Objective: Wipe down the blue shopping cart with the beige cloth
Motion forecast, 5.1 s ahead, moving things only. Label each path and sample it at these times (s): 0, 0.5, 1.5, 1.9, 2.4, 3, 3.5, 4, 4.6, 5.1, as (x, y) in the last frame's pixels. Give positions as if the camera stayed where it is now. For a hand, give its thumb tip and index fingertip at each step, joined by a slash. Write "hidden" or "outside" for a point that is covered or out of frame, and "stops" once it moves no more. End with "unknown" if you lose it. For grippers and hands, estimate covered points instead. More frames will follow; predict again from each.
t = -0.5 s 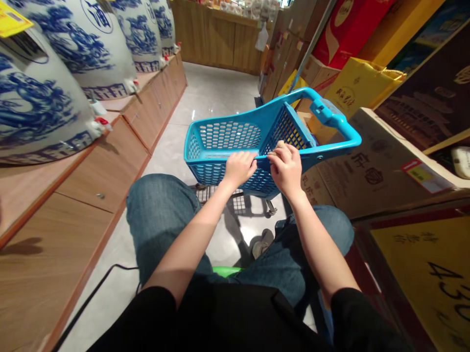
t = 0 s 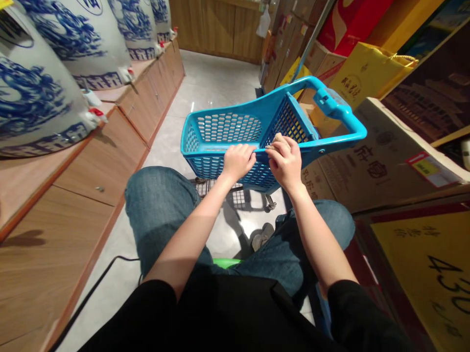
blue shopping cart: (257, 143) (259, 143) (258, 141) (258, 134) (247, 117) (242, 113) stops
beige cloth: (277, 139) (272, 141) (276, 142) (277, 134) (266, 113) (259, 109) (270, 105) (277, 103) (279, 102) (273, 106)
left hand: (255, 154)/(255, 150) (254, 154)/(253, 152) (255, 155)/(253, 155) (253, 148)/(250, 149) (248, 126)/(244, 129) (246, 127)/(245, 125) stops
right hand: (276, 153)/(268, 151) (272, 156)/(263, 156) (272, 154)/(264, 151) (274, 141)/(267, 143) (262, 122)/(256, 123) (261, 122)/(252, 118) (267, 119)/(259, 116) (270, 117)/(264, 113) (272, 117)/(265, 113) (268, 120)/(261, 117)

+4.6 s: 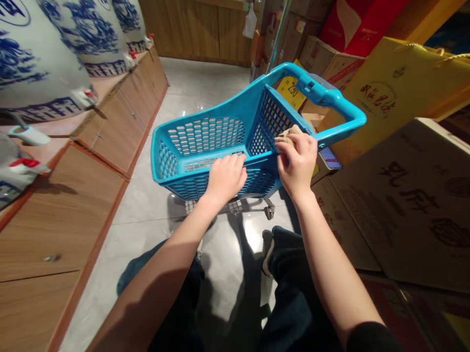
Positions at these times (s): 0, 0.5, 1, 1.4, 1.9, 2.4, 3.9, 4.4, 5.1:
beige cloth: (290, 133) (281, 139) (264, 146) (282, 139) (271, 142) (274, 140) (291, 135) (306, 130) (283, 140)
left hand: (243, 168)/(243, 159) (242, 169)/(243, 160) (242, 169)/(242, 160) (243, 169)/(243, 160) (243, 169)/(243, 160) (250, 162)/(247, 157) (255, 172)/(260, 152) stops
right hand: (280, 152)/(270, 147) (275, 157)/(265, 153) (271, 160)/(260, 158) (280, 156)/(270, 152) (272, 159)/(263, 156) (275, 158)/(266, 154) (282, 157)/(274, 150) (292, 152)/(284, 145) (281, 159)/(272, 154)

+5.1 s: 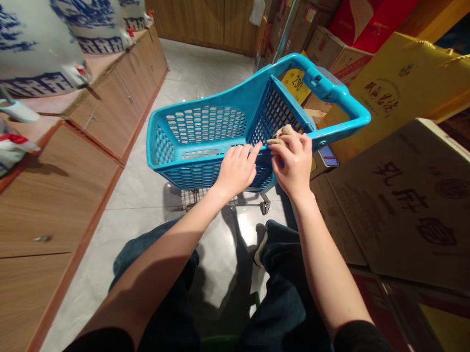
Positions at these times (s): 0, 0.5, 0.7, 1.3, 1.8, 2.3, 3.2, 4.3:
beige cloth: (283, 133) (289, 131) (301, 126) (309, 126) (295, 133) (284, 140) (274, 145) (297, 143)
right hand: (279, 152)/(271, 147) (282, 149)/(275, 145) (289, 148)/(282, 141) (293, 149)/(286, 136) (286, 157)/(272, 147) (278, 164)/(267, 156) (277, 166)/(265, 160) (286, 165)/(280, 155)

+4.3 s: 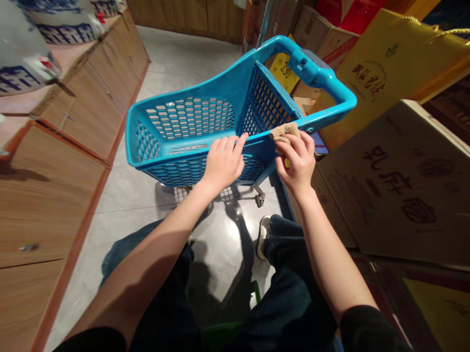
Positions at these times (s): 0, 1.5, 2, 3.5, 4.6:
beige cloth: (285, 132) (264, 141) (253, 155) (263, 161) (263, 159)
right hand: (275, 155)/(268, 145) (260, 161)/(252, 154) (255, 168)/(247, 162) (262, 170)/(258, 167) (261, 170)/(257, 168)

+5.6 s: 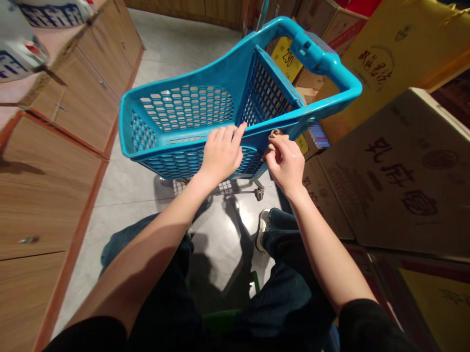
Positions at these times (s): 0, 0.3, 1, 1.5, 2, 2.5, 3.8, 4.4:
beige cloth: (275, 135) (276, 133) (274, 137) (281, 135) (260, 159) (257, 149) (261, 149) (267, 134)
right hand: (271, 152)/(264, 143) (272, 150)/(265, 140) (263, 158)/(258, 144) (269, 154)/(267, 139) (260, 163)/(257, 165) (256, 162)/(249, 155) (263, 158)/(257, 151) (264, 154)/(257, 140)

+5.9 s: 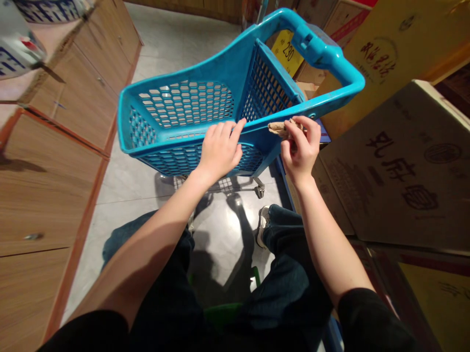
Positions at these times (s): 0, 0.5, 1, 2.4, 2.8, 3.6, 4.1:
blue shopping cart: (225, 111) (225, 112) (225, 113) (223, 116) (220, 115) (215, 111) (212, 111)
beige cloth: (280, 128) (301, 117) (315, 108) (324, 103) (317, 105) (275, 121) (272, 121)
left hand: (238, 150)/(244, 120) (237, 148)/(244, 120) (237, 149)/(243, 122) (227, 139)/(230, 128) (219, 134)/(222, 130) (198, 125)/(204, 124) (216, 137)/(225, 109)
right hand: (286, 139)/(281, 122) (294, 135)/(314, 104) (310, 126)/(313, 102) (311, 123)/(320, 95) (305, 126)/(308, 100) (281, 138)/(275, 119) (279, 137)/(274, 117)

